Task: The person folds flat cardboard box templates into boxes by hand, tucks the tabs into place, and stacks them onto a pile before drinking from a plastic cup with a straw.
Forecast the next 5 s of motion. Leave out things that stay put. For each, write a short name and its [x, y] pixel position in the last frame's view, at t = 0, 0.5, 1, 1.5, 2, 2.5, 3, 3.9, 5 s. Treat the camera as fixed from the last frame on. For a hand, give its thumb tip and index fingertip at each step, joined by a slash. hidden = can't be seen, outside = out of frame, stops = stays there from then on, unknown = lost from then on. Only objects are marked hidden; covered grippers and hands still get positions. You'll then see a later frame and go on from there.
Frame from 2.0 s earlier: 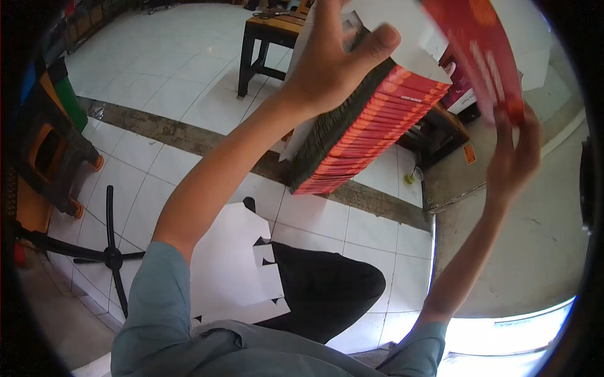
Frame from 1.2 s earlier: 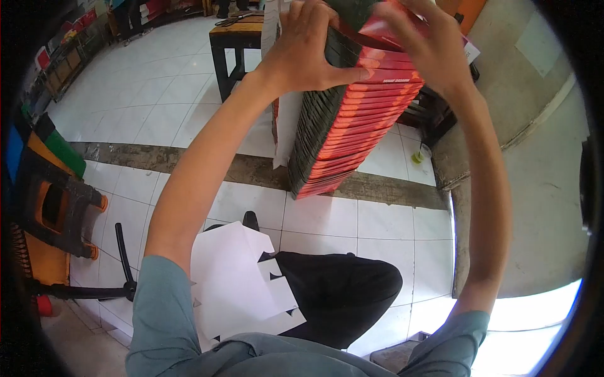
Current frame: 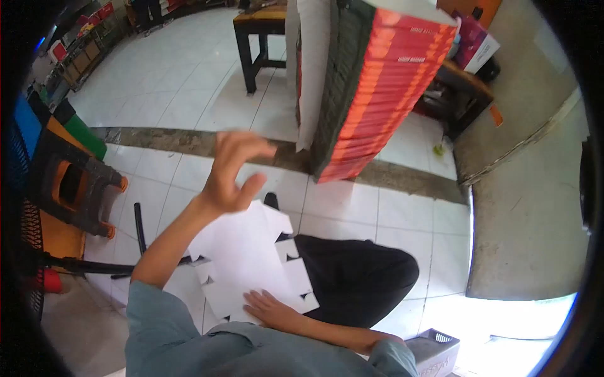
red and green cardboard box with white inside: [250, 259] [243, 270] [300, 270] [297, 282] [288, 287] [311, 272] [309, 249] [302, 271] [325, 222]
left hand: [265, 169]/[266, 149] [194, 265]/[197, 258] [276, 297]/[289, 282] [292, 324]/[306, 305] [308, 301]/[323, 273] [312, 262]/[328, 245] [322, 298]/[331, 282] [295, 310]/[303, 303] [309, 303]/[317, 293]
right hand: [259, 316]/[248, 303] [257, 327]/[257, 322] [291, 336]/[287, 329] [318, 340]/[316, 330] [329, 310]/[325, 287] [314, 321]/[331, 313] [331, 298]/[342, 287] [341, 276]/[369, 238] [365, 303]/[381, 256]

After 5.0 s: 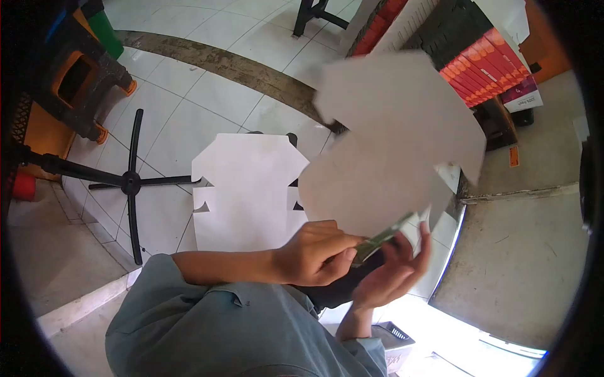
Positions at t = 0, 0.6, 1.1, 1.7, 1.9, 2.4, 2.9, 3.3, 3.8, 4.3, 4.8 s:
red and green cardboard box with white inside: [387, 174] [358, 202] [460, 218] hidden hidden [512, 12] [513, 10] [519, 25] [509, 50] [518, 60] [511, 45]
red and green cardboard box with white inside: [247, 198] [247, 198] [247, 198] [247, 198] [247, 198] [247, 198] [247, 198] [247, 198] [247, 198] [260, 199] [257, 204]
left hand: [352, 255]/[362, 247] [366, 282]/[398, 291] [389, 270]/[422, 142] unknown
right hand: [410, 267]/[424, 226] [388, 259]/[381, 245] [471, 300]/[492, 259] [567, 153]/[576, 129] unknown

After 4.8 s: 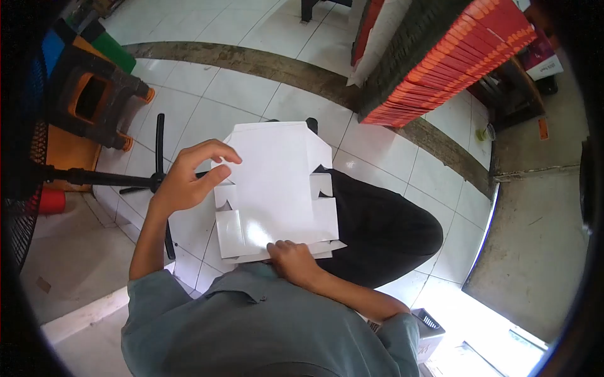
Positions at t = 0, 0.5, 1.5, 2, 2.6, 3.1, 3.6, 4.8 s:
red and green cardboard box with white inside: [274, 191] [330, 202] [392, 203] [359, 203] [369, 214] [364, 166] [418, 210] hidden
left hand: [229, 169]/[235, 161] [315, 241]/[341, 212] [400, 205]/[413, 171] [403, 227]/[414, 210] [347, 240]/[354, 232] [388, 200]/[404, 201] [377, 246]/[385, 238] unknown
right hand: [272, 256]/[276, 254] [347, 273]/[339, 266] [364, 257]/[384, 239] [394, 251]/[410, 240] [401, 256]/[478, 219] [382, 263]/[400, 216] [466, 223]/[470, 183] unknown

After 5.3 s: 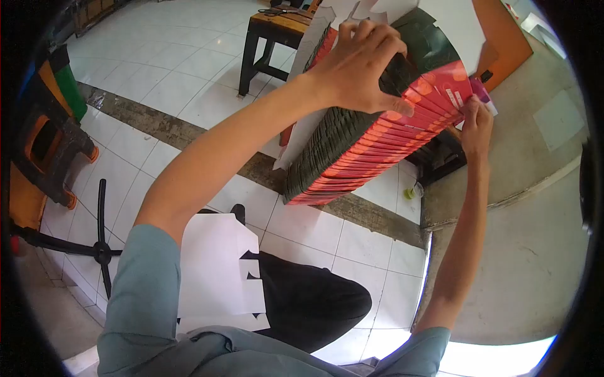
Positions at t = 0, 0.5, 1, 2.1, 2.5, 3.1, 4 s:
red and green cardboard box with white inside: [434, 57] [428, 46] [421, 42] [455, 86] stops
red and green cardboard box with white inside: [217, 273] [217, 273] [217, 273] [212, 295] [259, 349] [347, 348] [326, 351]
left hand: [407, 115]/[402, 54] [407, 104]/[404, 71] [409, 88]/[412, 23] [169, 295]/[172, 279] [222, 333]/[223, 310] [279, 339]/[292, 319] [302, 335]/[308, 313]
right hand: [474, 94]/[461, 106] [421, 64]/[439, 68] [419, 65]/[424, 47] [213, 345]/[213, 338] [266, 367]/[258, 367] [314, 366]/[329, 361] [314, 360]/[333, 354]

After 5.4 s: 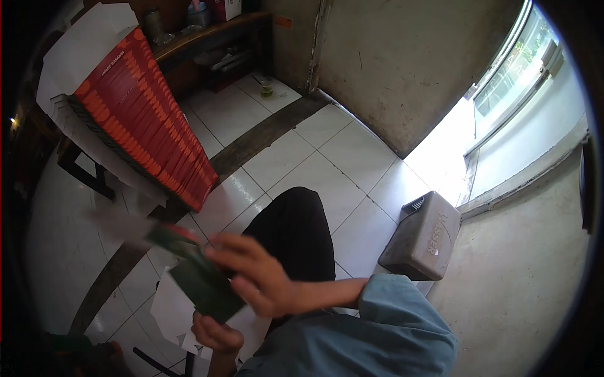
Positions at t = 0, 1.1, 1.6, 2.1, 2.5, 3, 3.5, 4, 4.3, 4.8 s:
red and green cardboard box with white inside: [189, 264] [55, 224] [80, 47] [61, 80] [59, 83] [56, 104] stops
red and green cardboard box with white inside: [177, 316] [177, 316] [177, 316] [177, 316] [177, 316] [177, 316] [194, 318] [157, 321] [179, 312] [173, 329]
left hand: [218, 317]/[196, 301] [116, 287]/[64, 250] [87, 116]/[60, 102] [91, 108]/[65, 104] [77, 108]/[61, 97] [53, 175]/[48, 158] [157, 336]/[158, 332] [184, 334]/[161, 317] [224, 330]/[215, 310] [200, 319]/[184, 284]
right hand: [227, 287]/[204, 253] [154, 175]/[143, 124] [103, 17]/[112, 24] [68, 82]/[74, 70] [64, 102]/[64, 83] [165, 290]/[147, 279] [250, 349]/[244, 347] [221, 331]/[204, 334] [238, 339]/[227, 344] [214, 313]/[191, 303]

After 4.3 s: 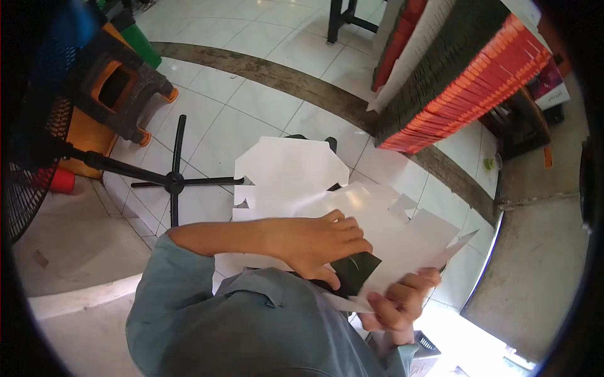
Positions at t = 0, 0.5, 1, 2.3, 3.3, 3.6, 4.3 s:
red and green cardboard box with white inside: [377, 240] [355, 242] [387, 226] [380, 197] [412, 169] [426, 191] [476, 188]
left hand: [340, 271]/[362, 255] [367, 258]/[387, 216] [398, 218]/[412, 207] [399, 201]/[410, 214] [385, 230]/[398, 216] [383, 209]/[398, 174] [407, 220]/[427, 150]
right hand: [360, 305]/[363, 306] [383, 272]/[392, 250] [363, 281]/[391, 272] [380, 276]/[422, 245] [450, 248]/[454, 210] [431, 222]/[442, 191] [529, 261]/[532, 223]

